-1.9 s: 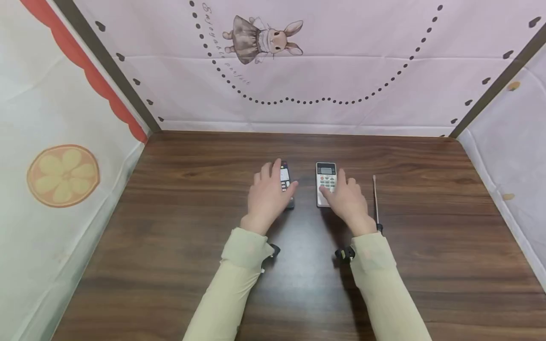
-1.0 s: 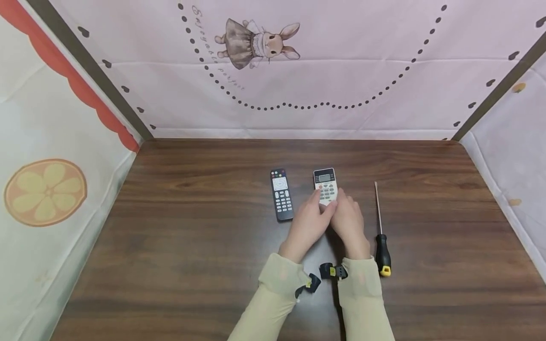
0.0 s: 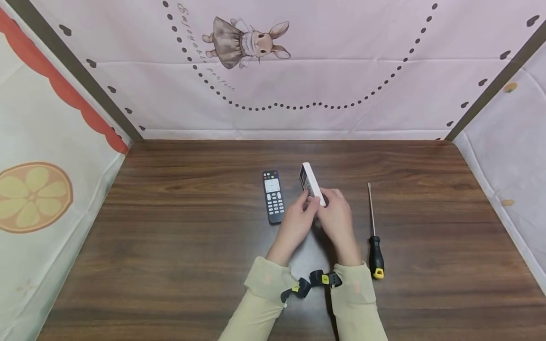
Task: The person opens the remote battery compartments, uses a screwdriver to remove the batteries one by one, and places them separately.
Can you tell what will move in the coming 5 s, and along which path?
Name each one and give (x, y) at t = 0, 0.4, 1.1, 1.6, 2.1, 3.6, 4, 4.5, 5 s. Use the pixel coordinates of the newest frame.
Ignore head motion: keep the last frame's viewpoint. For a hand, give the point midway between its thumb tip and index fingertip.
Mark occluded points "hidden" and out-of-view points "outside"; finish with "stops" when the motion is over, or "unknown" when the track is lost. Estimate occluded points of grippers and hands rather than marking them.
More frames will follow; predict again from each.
white remote control: (312, 186) (301, 182) stops
white battery cover: hidden hidden (298, 202) (295, 202) (297, 203) (297, 202) (303, 199) (316, 197) (330, 199)
left hand: (301, 191) (292, 187) (283, 190) (281, 188) (286, 191) (280, 185) stops
right hand: (303, 193) (291, 196) (288, 196) (288, 196) (293, 197) (293, 198) (298, 197) (312, 194) (327, 196)

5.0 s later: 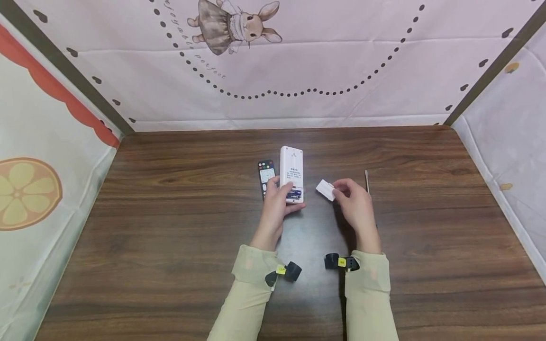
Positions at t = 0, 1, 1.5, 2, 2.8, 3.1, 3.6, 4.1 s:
screwdriver with black and yellow handle: (369, 189) (369, 189) (369, 189) (369, 189) (370, 222) (371, 221) (370, 202) (348, 187)
white battery cover: (326, 189) (336, 192) stops
right hand: (323, 187) (332, 187) (335, 186) (359, 205) (359, 224) (362, 221) (362, 204) (338, 187)

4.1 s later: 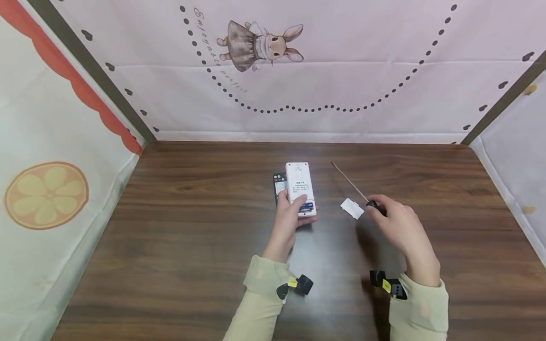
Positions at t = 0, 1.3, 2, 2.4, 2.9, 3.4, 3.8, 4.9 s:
white remote control: (300, 189) (287, 181) (286, 181) (288, 183) (289, 183) (289, 183) (289, 182) (279, 181)
screwdriver with black and yellow handle: (368, 201) (365, 224) (363, 226) (366, 227) (369, 227) (370, 226) (369, 226) (368, 211)
blue and white battery: (307, 205) (300, 197) hidden hidden hidden hidden hidden (288, 195)
blue and white battery: (306, 208) (299, 201) hidden hidden hidden hidden hidden (289, 198)
left hand: (289, 191) (282, 183) (285, 186) (287, 187) (289, 187) (288, 187) (288, 186) (275, 180)
right hand: (355, 201) (355, 228) (349, 227) (354, 228) (359, 229) (360, 228) (359, 227) (357, 215)

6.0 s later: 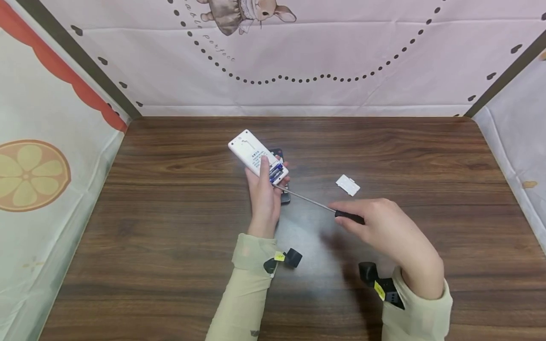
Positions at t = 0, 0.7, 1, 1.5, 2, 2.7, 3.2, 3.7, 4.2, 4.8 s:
white remote control: (258, 158) (255, 161) (254, 161) (257, 161) (258, 162) (256, 164) (258, 164) (261, 163) (273, 163) (293, 169)
screwdriver with black and yellow handle: (332, 210) (319, 218) (318, 218) (321, 217) (325, 217) (327, 217) (339, 209) (357, 196) (370, 188) (378, 186)
blue and white battery: (276, 170) (276, 172) (275, 172) (277, 172) (276, 174) (273, 173) (273, 175) (275, 175) (286, 176) (308, 183)
blue and white battery: (277, 173) (279, 175) (277, 175) (279, 175) (279, 179) (277, 178) (277, 180) (280, 180) (290, 181) (313, 191)
left hand: (251, 156) (248, 158) (248, 159) (251, 158) (251, 158) (248, 159) (247, 159) (255, 160) (268, 162) (284, 168)
right hand: (320, 214) (312, 224) (309, 223) (313, 222) (316, 222) (318, 223) (328, 213) (347, 202) (360, 193) (366, 190)

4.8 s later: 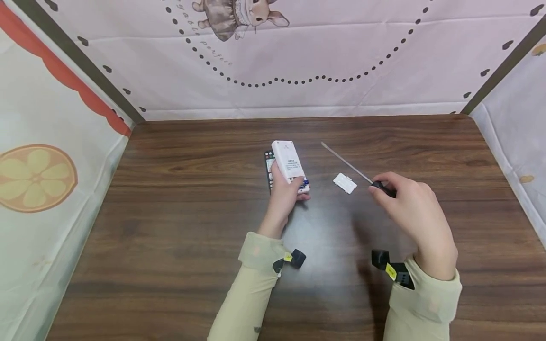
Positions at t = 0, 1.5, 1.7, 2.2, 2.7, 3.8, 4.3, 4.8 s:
white remote control: (290, 168) (320, 157) (320, 157) (319, 156) (315, 154) (312, 178) (316, 181) (316, 181)
screwdriver with black and yellow handle: (370, 182) (391, 183) stops
blue and white battery: (304, 182) hidden hidden hidden hidden (329, 180) stops
blue and white battery: (304, 186) hidden hidden hidden (335, 198) stops
left hand: (281, 168) (311, 154) (311, 155) (311, 158) (300, 155) (290, 165) (294, 168) (295, 167)
right hand: (359, 186) (375, 186) stops

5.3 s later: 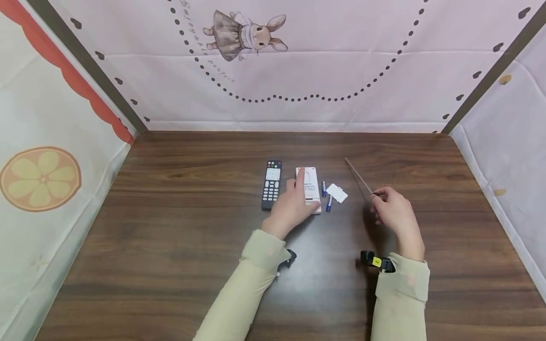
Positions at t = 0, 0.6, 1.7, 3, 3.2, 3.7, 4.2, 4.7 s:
black remote control: (271, 185) (271, 185) (271, 185) (276, 182) (276, 179) (284, 175) (296, 174) (306, 175)
screwdriver with black and yellow handle: (372, 193) (350, 193) (345, 191) (336, 173) stops
left hand: (298, 184) (299, 192) (295, 185) (264, 182) (264, 180) (273, 175) (284, 177) (295, 177)
right hand: (360, 194) (347, 199) (344, 194) (315, 182) (312, 182) (303, 184) (301, 186) (300, 181)

